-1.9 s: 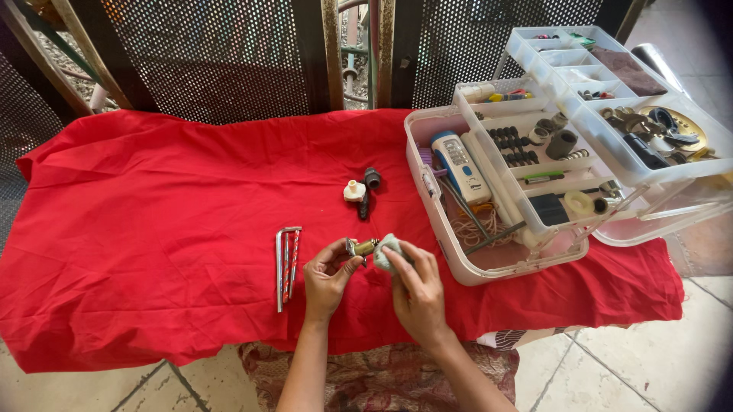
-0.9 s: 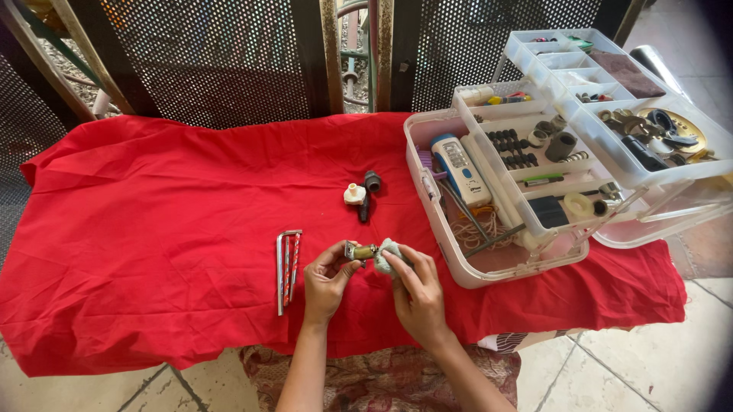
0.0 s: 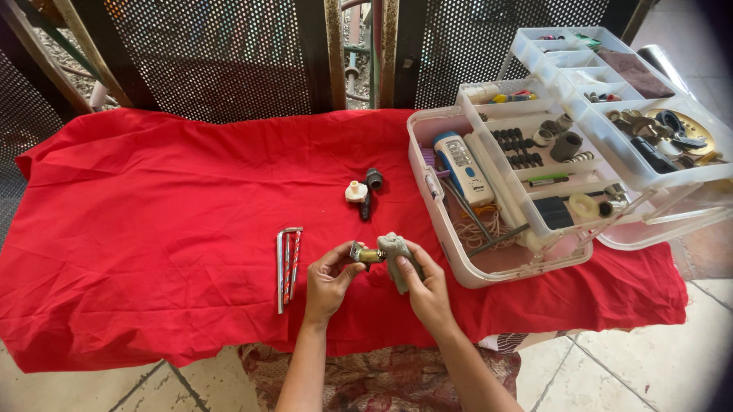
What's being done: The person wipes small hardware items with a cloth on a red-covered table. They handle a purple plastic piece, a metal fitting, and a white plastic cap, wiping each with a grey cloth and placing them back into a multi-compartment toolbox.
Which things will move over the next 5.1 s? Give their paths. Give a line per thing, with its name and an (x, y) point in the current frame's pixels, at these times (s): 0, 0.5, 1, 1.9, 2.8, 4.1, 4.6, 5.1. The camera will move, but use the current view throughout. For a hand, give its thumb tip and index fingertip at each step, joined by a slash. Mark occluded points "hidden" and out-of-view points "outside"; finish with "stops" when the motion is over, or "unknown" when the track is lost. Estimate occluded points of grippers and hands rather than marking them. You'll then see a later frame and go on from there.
right hand: (398, 257)/(391, 241) (392, 258)/(381, 246) (399, 266)/(388, 243) (393, 273)/(380, 251) (400, 278)/(391, 255) (389, 265)/(388, 241) (389, 272)/(377, 252) (393, 276)/(380, 258)

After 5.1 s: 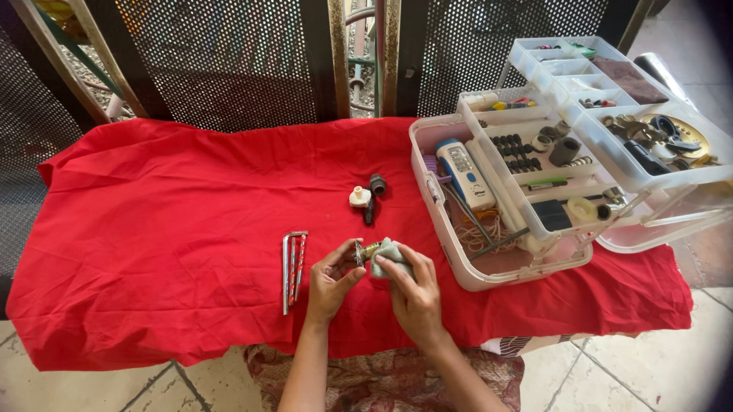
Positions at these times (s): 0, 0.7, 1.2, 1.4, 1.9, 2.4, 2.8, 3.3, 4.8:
grey cloth: (386, 257) (403, 255) (405, 253) (405, 248) (382, 258) (393, 256) (382, 264) (387, 258) (394, 264)
left hand: (364, 269)/(356, 238) (376, 277)/(371, 245) (381, 270)/(366, 249) (377, 266)/(367, 248) (374, 265)/(366, 249) (357, 258)/(352, 245) (354, 260)/(350, 246) (351, 261)/(350, 246) (370, 267)/(368, 260)
right hand: (394, 276)/(381, 258) (395, 256)/(393, 239) (394, 250)/(395, 240) (394, 251)/(396, 233) (387, 273)/(381, 251) (395, 272)/(390, 247) (388, 279)/(378, 255) (398, 273)/(387, 251) (383, 262)/(385, 252)

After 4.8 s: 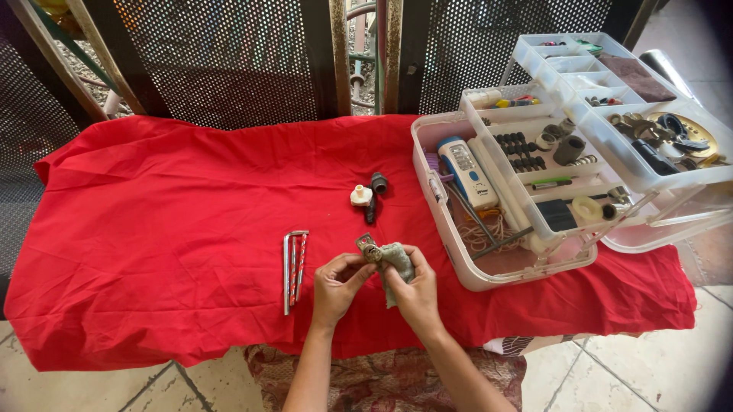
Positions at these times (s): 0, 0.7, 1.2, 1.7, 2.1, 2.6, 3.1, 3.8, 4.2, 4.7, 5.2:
brass and steel door latch: (370, 251) (373, 260) (382, 270) (381, 261) (381, 250) (383, 248) (379, 256) (382, 256) (374, 249) (376, 249) (370, 250)
grey cloth: (396, 264) (390, 250) (404, 260) (397, 256) (415, 257) (391, 266) (408, 252) (406, 258) (388, 260) (384, 264) (393, 263)
right hand: (385, 262)/(387, 252) (398, 265)/(388, 242) (394, 260)/(393, 248) (394, 260)/(398, 246) (412, 264)/(413, 243) (402, 280)/(390, 259) (415, 263)/(409, 238) (404, 256)/(396, 246) (397, 278)/(386, 254) (392, 280)/(382, 256) (402, 277)/(391, 255)

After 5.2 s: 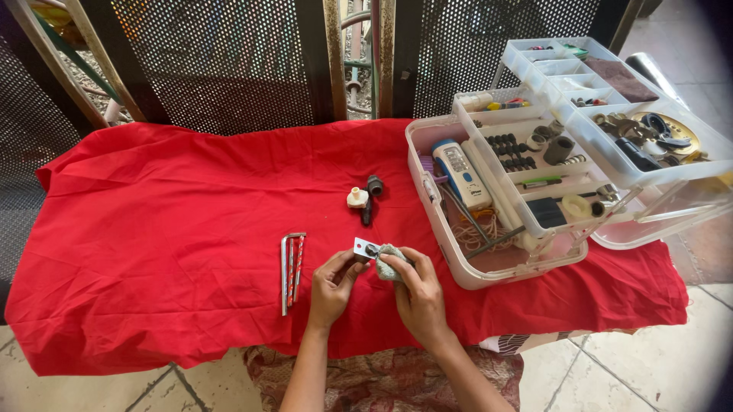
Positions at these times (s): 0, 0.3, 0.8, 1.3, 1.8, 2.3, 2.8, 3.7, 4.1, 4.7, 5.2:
grey cloth: (388, 262) (397, 260) (404, 269) (391, 268) (384, 258) (381, 265) (377, 262) (368, 258) (378, 256) (371, 273) (390, 258)
left hand: (363, 263)/(364, 248) (364, 266)/(369, 258) (367, 265)/(361, 252) (367, 268)/(366, 265) (365, 267)/(364, 270) (359, 264)/(358, 267) (360, 263)/(357, 267) (366, 273)/(362, 265) (366, 265)/(364, 267) (358, 263)/(360, 263) (358, 264)/(360, 263)
right hand: (398, 276)/(387, 254) (400, 270)/(392, 248) (396, 264)/(393, 258) (385, 270)/(384, 256) (388, 272)/(380, 251) (390, 281)/(377, 258) (386, 276)/(373, 254) (376, 271)/(361, 251) (384, 272)/(378, 246) (379, 288)/(366, 263) (388, 267)/(386, 246)

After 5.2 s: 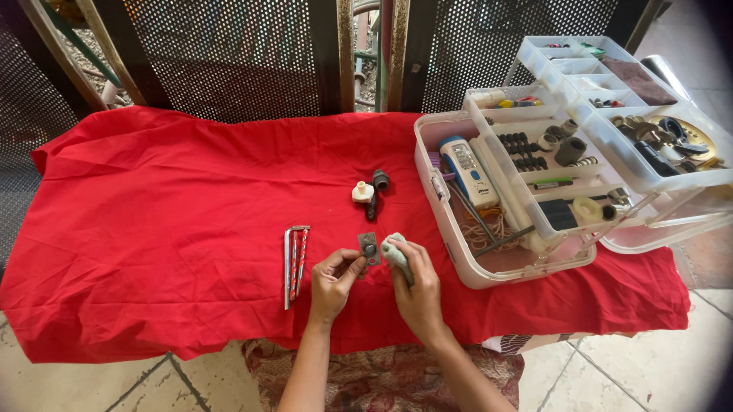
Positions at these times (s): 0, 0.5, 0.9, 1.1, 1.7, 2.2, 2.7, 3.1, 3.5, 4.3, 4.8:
brass and steel door latch: (369, 250) (375, 244) (370, 249) (365, 250) (362, 255) (367, 263) (376, 268) (371, 257) (373, 255) (370, 256) (375, 263)
grey cloth: (396, 254) (396, 261) (376, 272) (377, 273) (381, 268) (394, 270) (397, 263) (384, 267) (388, 277) (399, 261) (404, 256)
left hand: (363, 259)/(364, 258) (369, 262)/(368, 250) (363, 260)/(362, 245) (358, 259)/(358, 242) (353, 260)/(362, 248) (358, 264)/(366, 254) (370, 271)/(373, 258) (374, 265)/(374, 251) (366, 261)/(366, 246) (362, 260)/(365, 250) (367, 265)/(370, 252)
right hand: (394, 263)/(393, 242) (387, 265)/(396, 249) (379, 280)/(378, 259) (379, 286)/(376, 260) (388, 281)/(380, 258) (397, 265)/(382, 256) (401, 261)/(387, 252) (395, 282)/(380, 262) (396, 289)/(379, 267) (405, 277)/(393, 253) (413, 269)/(400, 248)

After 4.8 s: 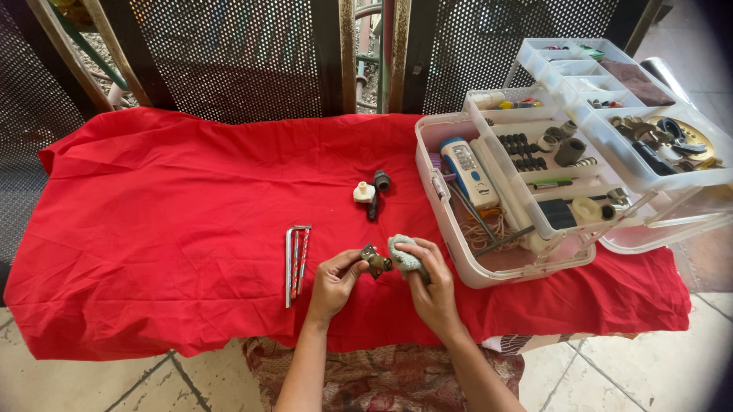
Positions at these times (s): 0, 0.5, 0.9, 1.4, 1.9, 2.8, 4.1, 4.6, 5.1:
brass and steel door latch: (376, 262) (374, 261) (374, 260) (376, 260) (361, 253) (360, 253) (360, 253) (362, 256) (367, 261)
grey cloth: (404, 254) (386, 259) (384, 258) (397, 249) (378, 274) (385, 262) (389, 258) (384, 254) (390, 249)
left hand: (368, 263)/(371, 251) (378, 269)/(378, 252) (377, 269)/(377, 250) (370, 265)/(370, 248) (353, 257)/(355, 242) (351, 258)/(355, 244) (350, 256)/(355, 245) (354, 255)/(360, 243) (360, 257)/(365, 249)
right hand: (414, 267)/(401, 247) (402, 278)/(387, 253) (396, 272)/(384, 249) (409, 264)/(396, 242) (386, 287)/(376, 262) (394, 279)/(383, 253) (398, 273)/(389, 248) (395, 270)/(381, 245) (399, 260)/(385, 237)

